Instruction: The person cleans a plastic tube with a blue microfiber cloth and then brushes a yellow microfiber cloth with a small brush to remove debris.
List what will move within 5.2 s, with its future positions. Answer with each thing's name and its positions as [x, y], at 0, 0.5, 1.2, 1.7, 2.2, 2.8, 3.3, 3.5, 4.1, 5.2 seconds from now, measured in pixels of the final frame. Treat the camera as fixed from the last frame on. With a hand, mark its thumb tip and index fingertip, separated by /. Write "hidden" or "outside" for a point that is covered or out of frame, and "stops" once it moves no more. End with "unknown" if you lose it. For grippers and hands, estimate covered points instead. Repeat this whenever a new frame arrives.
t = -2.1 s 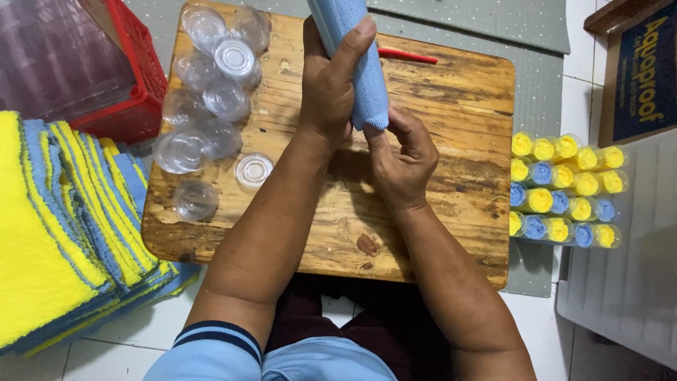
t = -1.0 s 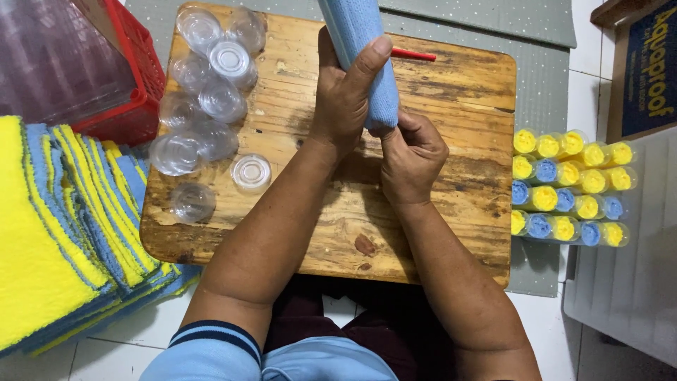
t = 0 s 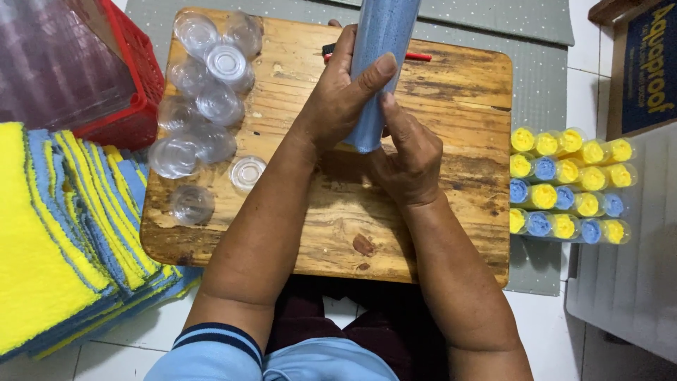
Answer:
clear tube with rolled blue cloth: [381, 55] [389, 53] [395, 53] [396, 52] [393, 50] [371, 55] [407, 107] [405, 107] [390, 131] [382, 143]
left hand: [389, 63]/[388, 35] [398, 63]/[393, 36] [404, 67]/[399, 41] [405, 67]/[399, 44] [401, 63]/[395, 48] [366, 33]/[372, 39] [406, 145]/[428, 44] [435, 159]/[432, 70] [396, 190]/[374, 94] [268, 221]/[251, 200]
right hand: [370, 127]/[389, 100] [384, 119]/[404, 96] [389, 118]/[409, 96] [392, 117]/[411, 96] [382, 117]/[407, 93] [382, 123]/[389, 93] [444, 86]/[427, 91] [444, 77]/[418, 91] [390, 143]/[395, 107] [266, 191]/[261, 186]

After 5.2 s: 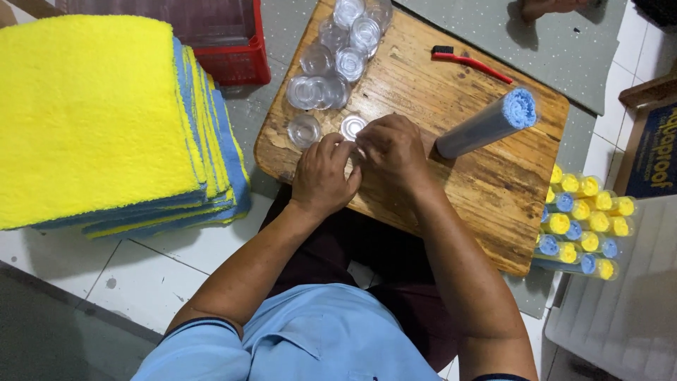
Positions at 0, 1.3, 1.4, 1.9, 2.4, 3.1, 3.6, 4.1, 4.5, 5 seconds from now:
clear tube with rolled blue cloth: [484, 125] [484, 125] [484, 125] [492, 126] [498, 126] [495, 123] [489, 126] [493, 129] [487, 130] [501, 135]
clear round plastic lid: hidden [430, 162] [438, 165] [480, 139] [524, 112] [523, 112] [520, 112] [523, 114] [513, 119] [536, 135]
left hand: [355, 169]/[354, 146] [424, 163]/[426, 144] [452, 162]/[453, 144] [510, 99]/[514, 61] [501, 115]/[520, 87] [497, 117]/[517, 82] [495, 110]/[515, 89] [520, 108]/[541, 90] [514, 109]/[526, 93] [537, 135]/[551, 119]
right hand: [363, 144]/[361, 139] [439, 176]/[471, 145] [443, 181]/[480, 151] [553, 127]/[578, 102] [520, 131]/[539, 104] [511, 128]/[524, 103] [512, 129]/[520, 104] [504, 134]/[532, 103] [501, 140]/[536, 104] [499, 152]/[555, 129]

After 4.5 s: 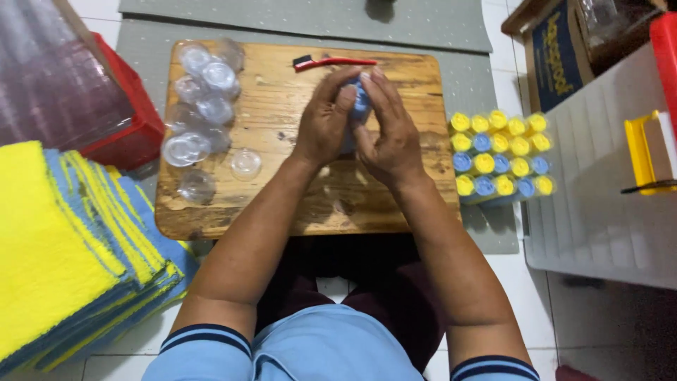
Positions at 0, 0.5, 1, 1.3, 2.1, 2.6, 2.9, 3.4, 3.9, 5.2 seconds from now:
clear tube with rolled blue cloth: [355, 114] [378, 117] [533, 147] [594, 187] [469, 213] [472, 210] [475, 209] [485, 210] hidden hidden
clear round plastic lid: [358, 98] [394, 108] [587, 150] [644, 188] [483, 209] [487, 205] [490, 204] hidden hidden hidden
yellow microfiber cloth: [34, 249] [34, 249] [34, 249] [34, 249] [34, 249] [34, 249] [34, 249] [34, 249] [34, 249] outside
left hand: [351, 91]/[358, 72] [373, 107]/[381, 87] [532, 152]/[549, 111] [599, 178]/[610, 157] [458, 209]/[457, 198] [465, 214]/[464, 197] [465, 213]/[466, 198] [482, 202]/[486, 198] [382, 234]/[383, 205] outside
right hand: [360, 120]/[364, 80] [365, 131]/[386, 95] [492, 154]/[567, 127] [562, 194]/[635, 164] [456, 222]/[478, 201] [458, 219]/[482, 197] [458, 219]/[486, 196] [463, 220]/[495, 196] [399, 197]/[410, 182] outside

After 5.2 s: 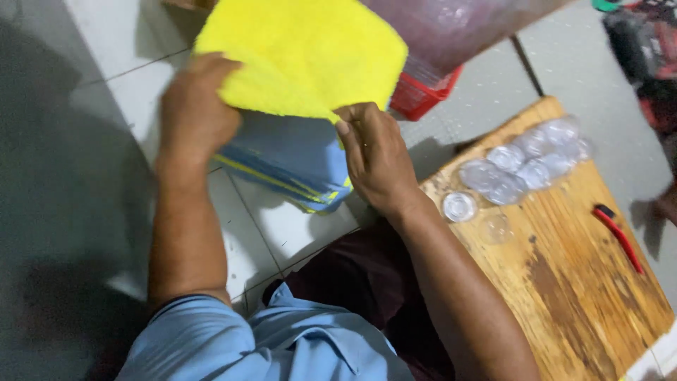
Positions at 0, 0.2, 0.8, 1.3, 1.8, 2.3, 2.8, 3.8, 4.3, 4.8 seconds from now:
yellow microfiber cloth: [301, 55] [331, 94] outside [549, 337] [531, 307] [541, 312] [555, 314] stops
small red brush: [621, 237] [621, 237] [621, 237] [621, 237] [621, 237] [621, 237] [646, 248] [487, 341] outside [492, 332]
left hand: [216, 104]/[239, 64] [225, 46]/[221, 17] outside [586, 265]/[568, 254] [580, 229]/[573, 215] [592, 233]/[600, 226] [493, 322]/[508, 309] [461, 312]/[483, 290] [465, 313]/[483, 290] [473, 310]/[490, 287]
right hand: [340, 123]/[345, 127] [435, 160]/[425, 155] outside [656, 360]/[650, 352] [654, 330]/[649, 326] [650, 296]/[657, 289] [641, 260]/[636, 261] [476, 375]/[481, 348] outside [479, 362]/[483, 335]

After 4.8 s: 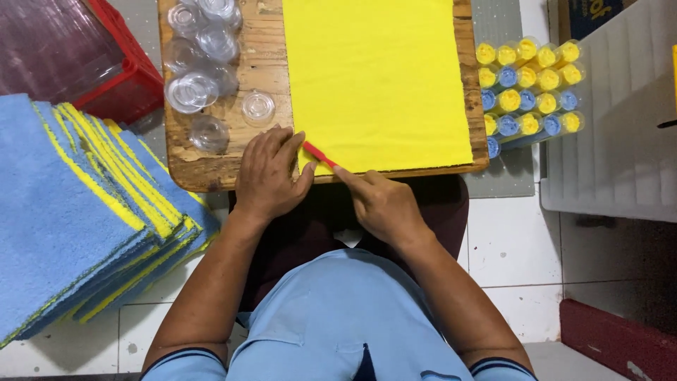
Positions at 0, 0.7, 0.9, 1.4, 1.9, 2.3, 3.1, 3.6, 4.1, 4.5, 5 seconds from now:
small red brush: [330, 163] [477, 149] [348, 152] [453, 153] [353, 148] [430, 144] [340, 144] [487, 138] [335, 158] [332, 110] outside
left hand: [313, 164]/[302, 136] [312, 166]/[311, 138] [314, 168]/[313, 146] [312, 167]/[311, 146] [313, 167]/[315, 142] [312, 167]/[314, 141] [312, 167]/[315, 137] [311, 169]/[314, 139] [332, 198]/[320, 170] [332, 194]/[325, 167] [329, 194]/[323, 175]
right hand: [357, 187]/[335, 170] [474, 185]/[470, 160] [373, 179]/[355, 162] [464, 181]/[454, 157] [376, 178]/[360, 162] [442, 176]/[432, 156] [366, 170]/[344, 151] [495, 165]/[487, 143] [361, 161]/[344, 156] [359, 110]/[341, 107] outside

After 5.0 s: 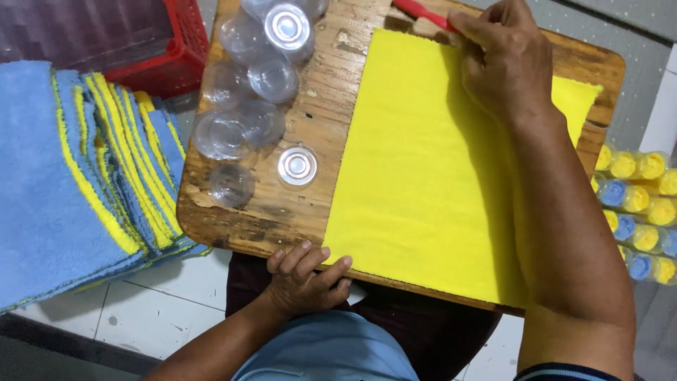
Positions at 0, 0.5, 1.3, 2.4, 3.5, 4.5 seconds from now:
small red brush: [439, 21] [389, 212] [408, 205] [416, 211] [429, 189] [415, 222]
left hand: [344, 281]/[345, 261] [355, 281]/[353, 256] [354, 264]/[356, 243] [355, 258]/[373, 219] [364, 257]/[376, 217] [374, 229]/[384, 188]
right hand: [460, 33]/[453, 13] [412, 218]/[399, 206] [445, 218]/[424, 199] [454, 218]/[432, 211] [461, 202]/[442, 182] [430, 256]/[425, 232]

